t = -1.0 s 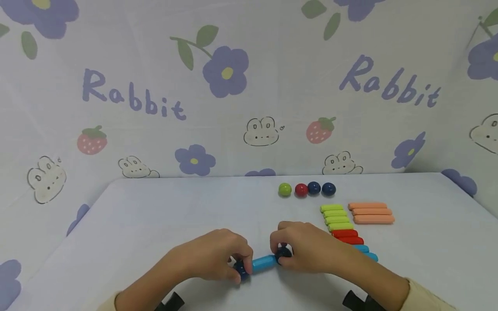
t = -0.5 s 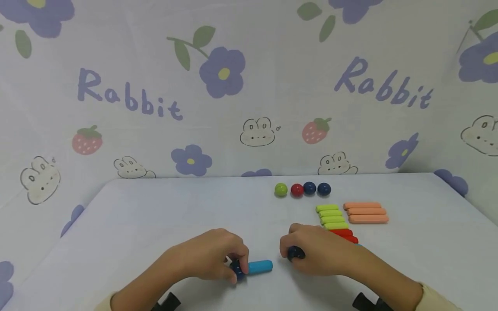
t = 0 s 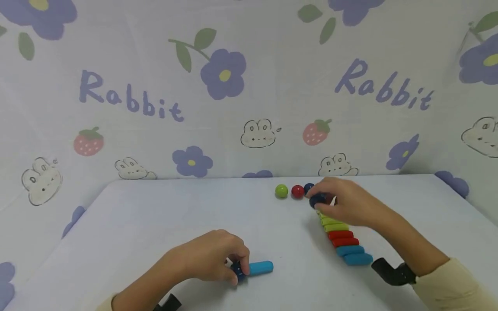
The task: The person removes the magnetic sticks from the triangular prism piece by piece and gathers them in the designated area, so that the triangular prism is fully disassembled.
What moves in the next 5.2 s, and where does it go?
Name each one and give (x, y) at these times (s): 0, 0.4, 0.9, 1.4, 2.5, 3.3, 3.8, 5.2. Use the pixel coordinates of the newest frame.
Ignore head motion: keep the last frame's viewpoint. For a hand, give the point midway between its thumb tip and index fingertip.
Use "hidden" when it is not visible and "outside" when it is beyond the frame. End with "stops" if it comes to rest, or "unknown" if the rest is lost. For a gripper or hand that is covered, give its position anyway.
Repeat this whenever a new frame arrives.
dark blue magnetic ball: (318, 200) (339, 182) (336, 187) stops
light blue magnetic stick: (261, 268) (260, 268) (261, 268) (261, 267) (347, 283) (358, 269) stops
dark blue magnetic ball: (239, 270) (239, 271) (239, 270) (239, 270) (238, 270) (239, 269) (300, 267) hidden
left hand: (245, 268) (245, 268) (244, 268) (245, 267) (245, 267) (249, 265) (264, 239) unknown
right hand: (310, 200) (332, 180) (330, 182) (291, 206) (343, 269) (356, 258) (330, 262) unknown

